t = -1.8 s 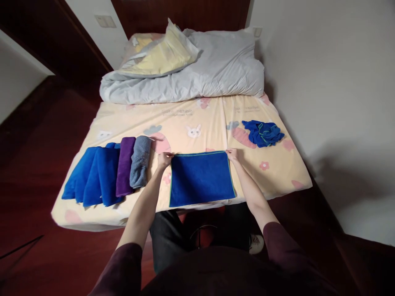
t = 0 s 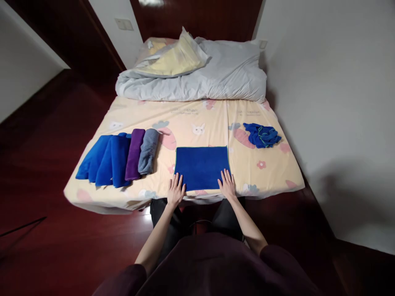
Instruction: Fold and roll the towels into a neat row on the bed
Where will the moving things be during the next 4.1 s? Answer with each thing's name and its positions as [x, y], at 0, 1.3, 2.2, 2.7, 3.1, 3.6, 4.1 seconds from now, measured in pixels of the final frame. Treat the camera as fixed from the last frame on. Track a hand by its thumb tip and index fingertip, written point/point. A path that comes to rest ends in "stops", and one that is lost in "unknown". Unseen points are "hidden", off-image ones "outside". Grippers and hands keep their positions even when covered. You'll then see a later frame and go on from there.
left hand: [185, 185]/[183, 174] [173, 194]/[173, 182] [175, 188]/[175, 185] [171, 186]/[169, 186] stops
right hand: [219, 180]/[221, 171] [231, 189]/[229, 182] [229, 186]/[226, 183] [228, 183]/[231, 183] stops

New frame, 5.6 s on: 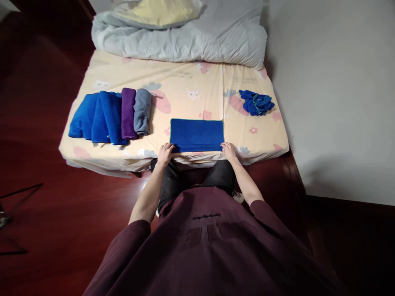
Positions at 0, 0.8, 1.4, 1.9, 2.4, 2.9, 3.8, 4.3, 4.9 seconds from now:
left hand: [172, 150]/[177, 148] [172, 151]/[176, 145] [169, 151]/[173, 146] [170, 148]/[170, 147] stops

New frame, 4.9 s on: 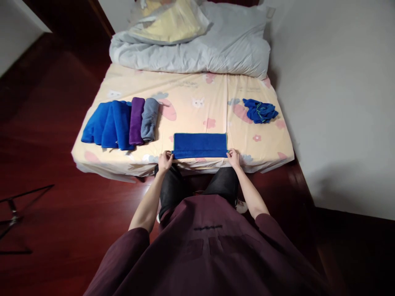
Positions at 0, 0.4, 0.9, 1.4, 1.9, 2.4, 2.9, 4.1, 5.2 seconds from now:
left hand: [172, 154]/[171, 153] [179, 160]/[181, 151] [176, 156]/[182, 150] [173, 159]/[177, 154] [177, 154]/[174, 156] [174, 152]/[172, 155] [173, 152]/[173, 155] [174, 154]/[172, 155] [178, 160]/[184, 151]

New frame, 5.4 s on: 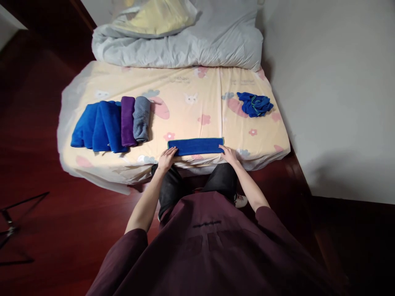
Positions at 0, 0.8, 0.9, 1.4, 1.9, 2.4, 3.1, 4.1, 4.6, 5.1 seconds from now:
left hand: [173, 158]/[179, 149] [168, 151]/[168, 148] [167, 149]/[167, 148] [166, 148]/[167, 149] [166, 148]/[167, 149] [169, 148]/[168, 150] [168, 149]/[168, 150] [189, 186]/[187, 184] [181, 152]/[180, 153] [175, 140]/[173, 141]

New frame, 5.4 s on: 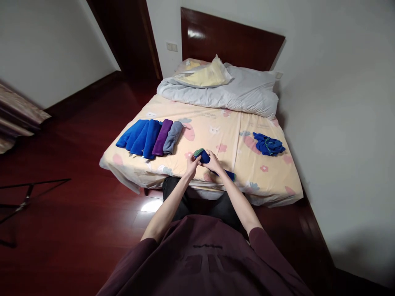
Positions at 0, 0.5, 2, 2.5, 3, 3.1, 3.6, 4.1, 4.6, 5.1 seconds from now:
blue towel with green trim: [209, 162] [210, 156] [163, 136] [164, 135] [168, 138] stops
blue towel with green trim: [269, 146] [269, 146] [269, 146] [269, 146] [269, 146] [269, 146] [269, 146] [269, 146] [269, 146] [278, 141]
left hand: [201, 156]/[199, 153] [206, 167]/[204, 157] [170, 157]/[166, 151] [170, 156]/[166, 151] [170, 163]/[158, 156] [177, 171]/[170, 162] [190, 176]/[190, 167] [212, 171]/[211, 173] stops
right hand: [201, 164]/[206, 151] [200, 147]/[204, 146] [145, 128]/[154, 128] [147, 129]/[156, 127] [159, 146]/[172, 135] [170, 162]/[180, 152] [219, 201]/[219, 200] [246, 184]/[247, 183] [264, 155]/[263, 153] [291, 133]/[290, 132]

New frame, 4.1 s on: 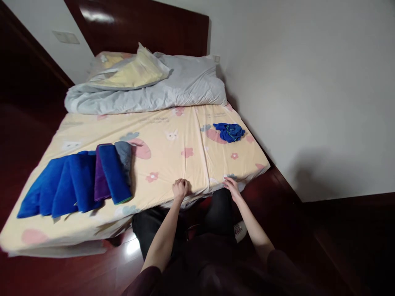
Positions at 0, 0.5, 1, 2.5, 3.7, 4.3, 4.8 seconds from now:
blue towel with green trim: [230, 132] [230, 132] [237, 125] [207, 198] [165, 215] [185, 186] [205, 185]
left hand: [186, 181]/[187, 184] [185, 182]/[185, 186] [186, 183]/[185, 186] [181, 223]/[191, 218] unknown
right hand: [224, 180]/[224, 178] [230, 143]/[228, 141] [245, 116]/[244, 115] [211, 217]/[207, 217] [228, 209]/[231, 208] [263, 171]/[263, 169] [266, 155]/[268, 154]

